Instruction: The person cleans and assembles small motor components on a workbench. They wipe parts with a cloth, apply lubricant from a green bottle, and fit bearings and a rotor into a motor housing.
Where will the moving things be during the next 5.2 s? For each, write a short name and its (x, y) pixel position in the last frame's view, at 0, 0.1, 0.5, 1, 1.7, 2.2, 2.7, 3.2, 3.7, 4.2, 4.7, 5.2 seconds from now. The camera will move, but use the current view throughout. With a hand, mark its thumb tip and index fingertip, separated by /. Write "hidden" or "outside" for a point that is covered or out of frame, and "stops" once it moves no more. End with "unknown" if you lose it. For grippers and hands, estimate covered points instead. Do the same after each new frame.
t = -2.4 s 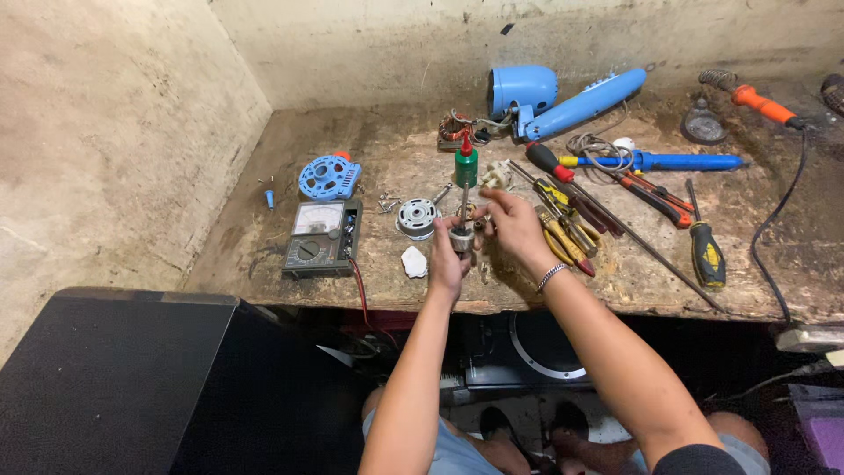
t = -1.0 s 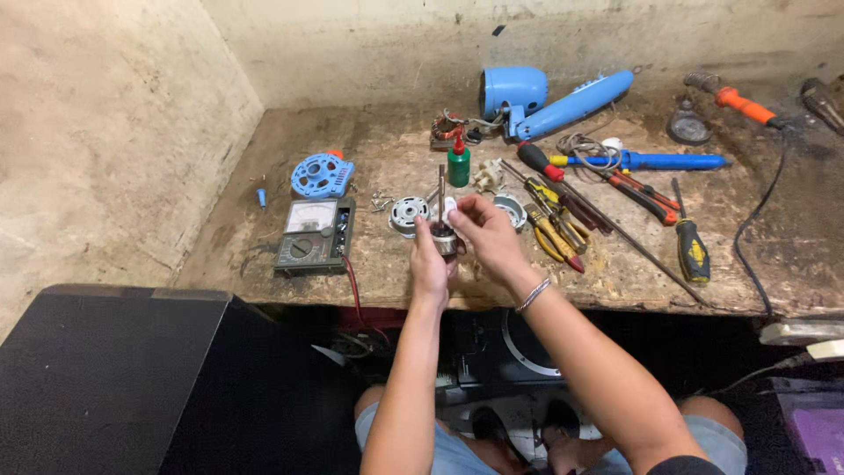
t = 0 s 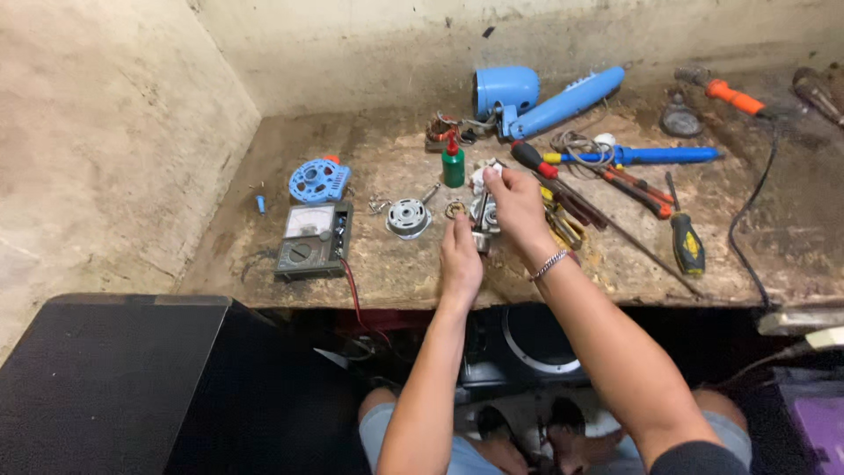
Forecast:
metal motor rotor with shaft: (479, 239) (480, 239) (472, 226) (462, 235) (472, 235) (422, 227) (424, 240) (445, 241) (445, 241) (445, 242) (446, 243) (436, 243)
small white cloth: (487, 177) (487, 177) (473, 194) (483, 186) (477, 184) (497, 199) (457, 243) stops
left hand: (460, 214)/(474, 227) (459, 215)/(483, 229) (455, 211)/(485, 229) (448, 210)/(481, 230) (452, 209)/(481, 229) (397, 207)/(430, 212) (403, 223)/(429, 225) (435, 224)/(446, 232) (440, 227)/(447, 233) (441, 227)/(447, 234) (441, 228)/(446, 234) (411, 230)/(441, 230)
right hand: (488, 173)/(483, 189) (480, 180)/(478, 191) (472, 190)/(469, 204) (487, 179)/(481, 190) (486, 178)/(478, 187) (483, 204)/(491, 203) (483, 222)/(482, 212) (488, 239)/(498, 221) (492, 239)/(498, 224) (494, 240)/(504, 233) stops

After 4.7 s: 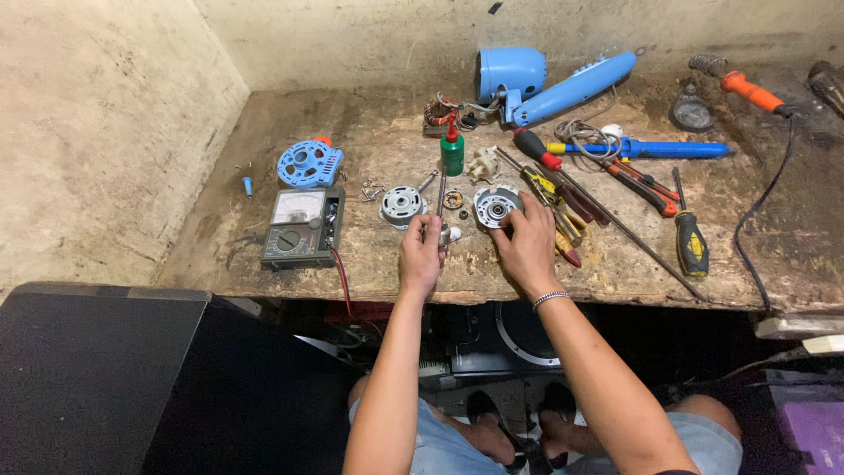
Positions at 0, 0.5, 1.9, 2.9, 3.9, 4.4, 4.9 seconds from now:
metal motor rotor with shaft: (439, 235) (428, 234) (419, 222) (447, 228) stops
green oil bottle with red nozzle: (452, 153) (452, 153) (452, 153) (496, 216) (486, 218) (483, 214) (483, 159)
left hand: (434, 220)/(439, 226) (402, 220)/(434, 221) (409, 217)/(417, 207) (472, 229)/(451, 213) stops
right hand: (494, 231)/(505, 229) (494, 232)/(506, 229) (441, 163)/(469, 117) (488, 229)/(479, 202) (481, 231)/(474, 205) (478, 229)/(474, 206) (460, 180)/(474, 143)

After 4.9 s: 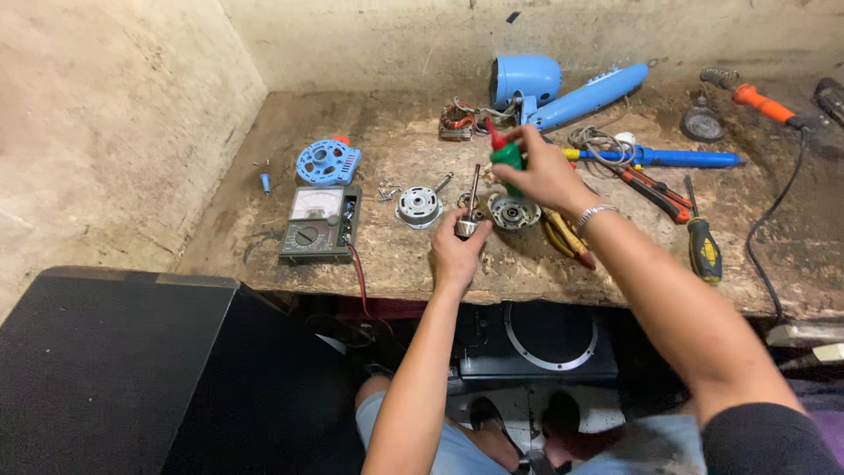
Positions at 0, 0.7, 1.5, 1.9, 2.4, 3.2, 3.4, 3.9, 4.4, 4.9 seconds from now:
metal motor rotor with shaft: (466, 227) (460, 231) (447, 239) (461, 239) (468, 228) (461, 234) (465, 242) (452, 246) (449, 242) (453, 233)
small white cloth: hidden hidden (469, 201) (459, 220) (469, 212) (458, 207) (476, 174) (464, 211) (467, 215) (481, 230)
green oil bottle with red nozzle: (506, 161) (470, 159) stops
left hand: (492, 228)/(470, 214) (442, 212)/(462, 213) (433, 213)/(454, 216) (436, 211)/(456, 207) (450, 218)/(455, 202) (443, 208)/(458, 202) (447, 213)/(459, 203) (433, 215)/(461, 207) (421, 216)/(453, 203) (439, 229)/(444, 213)
right hand: (484, 180)/(499, 145) (474, 181)/(482, 184) (471, 210)/(480, 206) (466, 218)/(466, 221) (467, 220)/(481, 192) (453, 221)/(456, 205) (465, 183)/(474, 172) (466, 211)/(466, 202) (471, 214)/(472, 199) (473, 261)/(475, 238)

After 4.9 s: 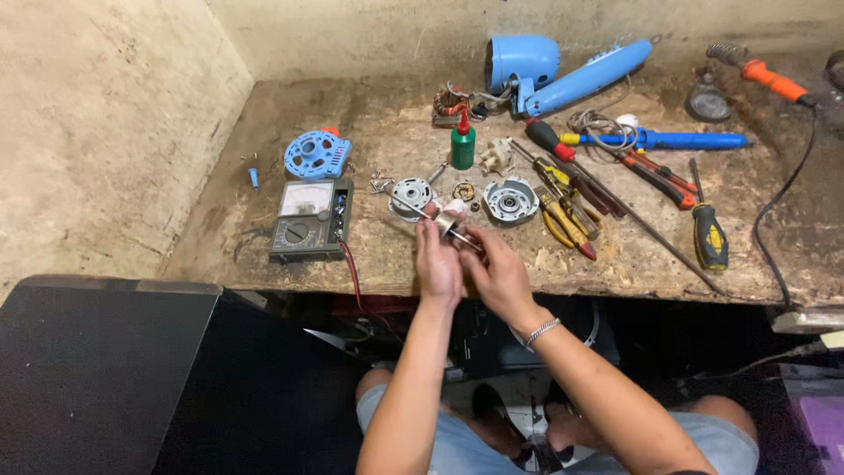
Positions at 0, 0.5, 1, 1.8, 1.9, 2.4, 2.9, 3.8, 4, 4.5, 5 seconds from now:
metal motor rotor with shaft: (444, 226) (456, 236) (428, 224) (430, 223) (430, 222) (443, 210) (446, 211) (449, 213) (450, 212) (445, 210) (457, 213)
green oil bottle with red nozzle: (462, 146) (462, 146) (462, 146) (500, 209) (501, 216) (507, 217) (505, 219) (478, 141) (461, 138) (464, 151) (464, 151)
left hand: (429, 222)/(434, 205) (448, 237)/(437, 218) (443, 227)/(420, 219) (440, 223)/(416, 227) (439, 221)/(416, 225) (450, 201)/(434, 208) (457, 200)/(437, 210) (459, 206)/(440, 211) (461, 207)/(440, 209) (456, 203)/(434, 216) (456, 203)/(444, 210)
right hand: (465, 255)/(467, 231) (470, 251)/(464, 251) (473, 176)/(483, 161) (490, 219)/(479, 197) (492, 225)/(480, 203) (497, 229)/(492, 207) (496, 229)/(491, 210) (464, 146)/(478, 119) (452, 153)/(465, 126) (463, 184)/(454, 167) (473, 213)/(472, 224)

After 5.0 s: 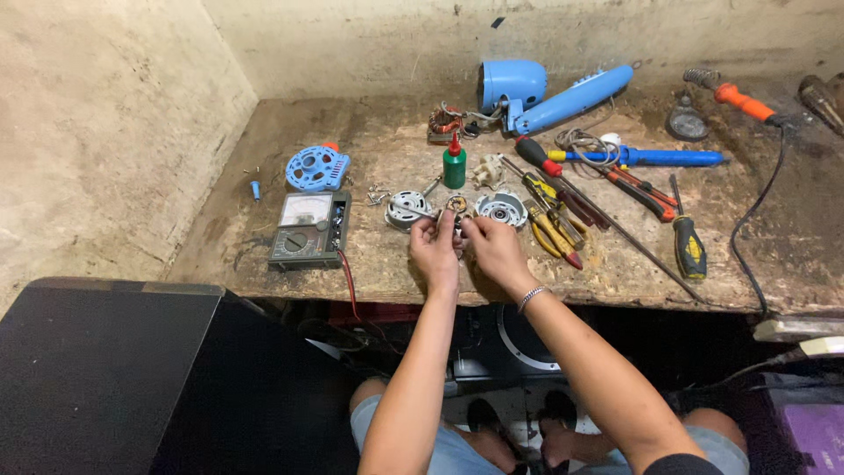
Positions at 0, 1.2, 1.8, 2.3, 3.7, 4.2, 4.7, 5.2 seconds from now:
metal motor rotor with shaft: (448, 223) (450, 228) (468, 241) (475, 237) (473, 235) (475, 237) (480, 236) (483, 229)
left hand: (447, 213)/(436, 221) (427, 221)/(432, 216) (426, 216)/(441, 223) (427, 219)/(434, 223) (450, 217)/(456, 219) (463, 221)/(469, 219) (429, 214)/(436, 209) (429, 215)/(438, 211)
right hand: (463, 223)/(463, 234) (469, 235)/(466, 237) (486, 244)/(484, 244) (499, 237)/(498, 258) (487, 246)/(486, 245) (493, 241)/(490, 243) (504, 234)/(497, 256) (506, 224)/(502, 246)

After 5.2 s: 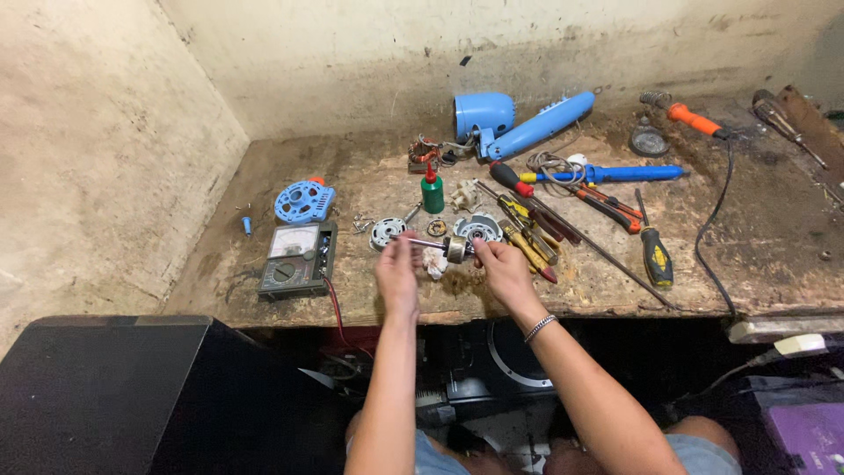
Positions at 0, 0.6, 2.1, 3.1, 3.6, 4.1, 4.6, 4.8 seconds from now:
metal motor rotor with shaft: (456, 249) (448, 254) (413, 253) (436, 254) (418, 261) (417, 268) (397, 250) hidden
left hand: (404, 239)/(413, 235) (430, 241)/(432, 238) (393, 244)/(403, 238) (416, 243)/(427, 234) (385, 239)/(398, 236) (381, 252)/(395, 245) (401, 239)/(400, 231) (419, 245)/(418, 243)
right hand: (477, 244)/(475, 265) (471, 248)/(465, 261) (433, 272)/(435, 257) (447, 268)/(447, 263) (436, 278)/(432, 269) (430, 282)/(431, 277) (441, 275)/(444, 253) (448, 268)/(447, 248)

